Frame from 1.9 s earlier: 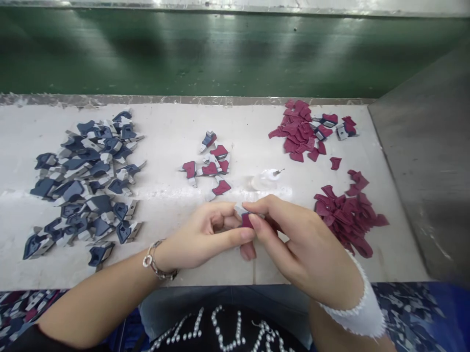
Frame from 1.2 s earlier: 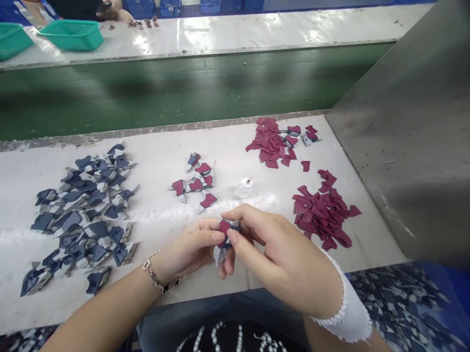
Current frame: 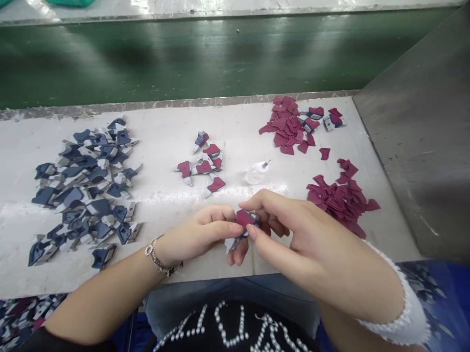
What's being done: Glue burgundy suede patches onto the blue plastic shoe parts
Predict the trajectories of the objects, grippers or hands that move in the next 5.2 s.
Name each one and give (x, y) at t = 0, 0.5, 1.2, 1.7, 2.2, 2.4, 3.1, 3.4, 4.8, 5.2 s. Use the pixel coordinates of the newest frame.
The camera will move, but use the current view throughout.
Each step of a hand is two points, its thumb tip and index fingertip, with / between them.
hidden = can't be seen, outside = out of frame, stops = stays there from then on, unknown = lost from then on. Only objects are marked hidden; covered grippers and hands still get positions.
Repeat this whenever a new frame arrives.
blue shoe part with burgundy patch: (242, 224) (244, 222) (241, 227) (255, 218) (242, 219) (238, 220) (235, 218) (235, 216) (185, 162) (186, 163)
burgundy suede patch: (325, 154) (325, 154) (325, 154) (325, 154) (325, 154) (325, 154) (325, 154) (325, 154) (314, 150) (310, 144)
left hand: (247, 226)/(246, 243) (251, 230)/(251, 242) (243, 233)/(240, 211) (232, 222)/(243, 198) (233, 230)/(236, 203) (233, 232)/(233, 204) (231, 229)/(229, 197) (234, 225)/(232, 198) (192, 160)/(190, 155) (195, 163)/(189, 153)
right hand: (248, 227)/(253, 237) (251, 232)/(254, 240) (250, 228)/(228, 212) (257, 227)/(249, 217) (255, 224)/(240, 218) (256, 231)/(236, 215) (251, 225)/(230, 207) (248, 224)/(234, 209) (307, 147)/(308, 141) unknown

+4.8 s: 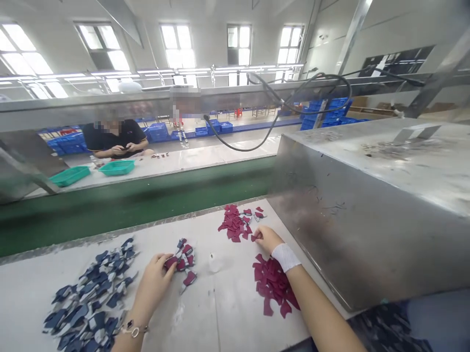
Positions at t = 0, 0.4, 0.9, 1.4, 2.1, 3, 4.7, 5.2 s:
burgundy suede patch: (254, 237) (250, 233) (246, 229) (249, 237) (262, 255) (244, 264) stops
left hand: (176, 261)/(175, 256) (178, 263)/(174, 256) (177, 265)/(176, 259) (177, 266)/(178, 259) (195, 287)/(197, 272) (191, 292)/(197, 275) unknown

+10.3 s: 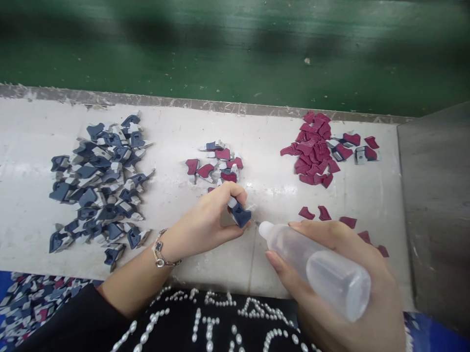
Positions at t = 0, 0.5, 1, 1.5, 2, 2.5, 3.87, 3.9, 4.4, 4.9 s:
clear plastic glue bottle: (317, 265) (394, 240) (274, 213) (266, 213) stops
blue and grey plastic shoe part: (239, 213) (239, 216) (234, 250) (232, 262) (230, 256) (229, 251) (234, 243) (234, 244) (236, 254) (239, 271)
burgundy suede patch: (306, 212) (306, 212) (307, 215) (308, 217) (320, 217) hidden (248, 274) (247, 275) (243, 276) (244, 302)
left hand: (243, 222)/(243, 208) (254, 234)/(245, 209) (242, 265)/(236, 246) (239, 276)/(227, 259) (237, 270)/(228, 254) (235, 263)/(227, 249) (234, 249)/(232, 247) (235, 250)/(232, 248) (244, 264)/(237, 259) (246, 282)/(243, 280)
right hand: (272, 244)/(289, 243) (343, 241)/(366, 206) (275, 211)/(278, 192) (298, 210)/(300, 207) (306, 210)/(309, 210) (310, 215)/(314, 215) (254, 260)/(259, 261) (252, 259)/(259, 260) (247, 262)/(258, 252) (247, 266)/(237, 256)

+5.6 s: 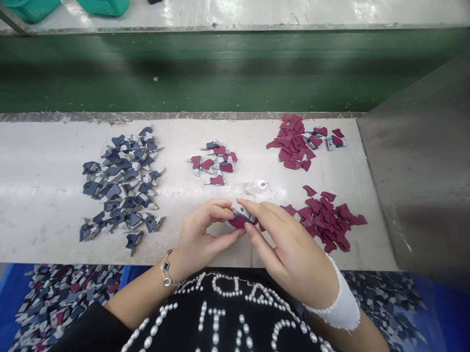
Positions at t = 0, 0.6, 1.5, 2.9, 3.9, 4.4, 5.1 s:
blue and grey plastic shoe part: (241, 215) (240, 228) (245, 233) (245, 228) (242, 220) (237, 227) (233, 223)
burgundy suede patch: (239, 222) (241, 234) hidden hidden (244, 228) (236, 221) (202, 194)
left hand: (239, 231)/(232, 217) (248, 239)/(246, 211) (241, 242)/(242, 220) (236, 239)/(236, 218) (239, 233)/(234, 207) (231, 224)/(239, 201) (231, 225)/(233, 205)
right hand: (250, 226)/(237, 202) (260, 237)/(232, 218) (256, 243)/(234, 222) (255, 237)/(237, 218) (254, 229)/(240, 207) (251, 226)/(238, 211) (236, 223)/(231, 223)

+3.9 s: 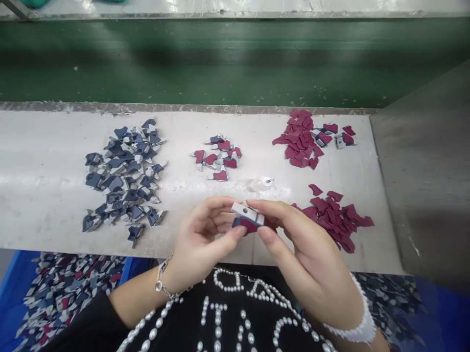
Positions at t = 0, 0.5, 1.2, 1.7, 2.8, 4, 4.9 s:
clear plastic glue bottle: (261, 184) (261, 184) (261, 184) (257, 184) (324, 209) (334, 276) (330, 292)
blue and grey plastic shoe part: (247, 217) (242, 224) (236, 220) (193, 180) stops
burgundy suede patch: (248, 225) (240, 218) (205, 189) (192, 178) stops
blue and grey plastic shoe part: (155, 216) (155, 216) (155, 216) (146, 219) (236, 186) (246, 226) (248, 219)
left hand: (243, 230)/(239, 203) (236, 221)/(245, 198) (234, 221)/(237, 201) (154, 223)/(158, 215) (236, 200)/(231, 173) (252, 246)/(252, 205) (245, 235)/(245, 196)
right hand: (260, 227)/(246, 204) (257, 223)/(244, 207) (240, 220)/(234, 219) (251, 190)/(256, 176) (296, 221)/(297, 198) (273, 251)/(299, 267) (272, 257)/(291, 288)

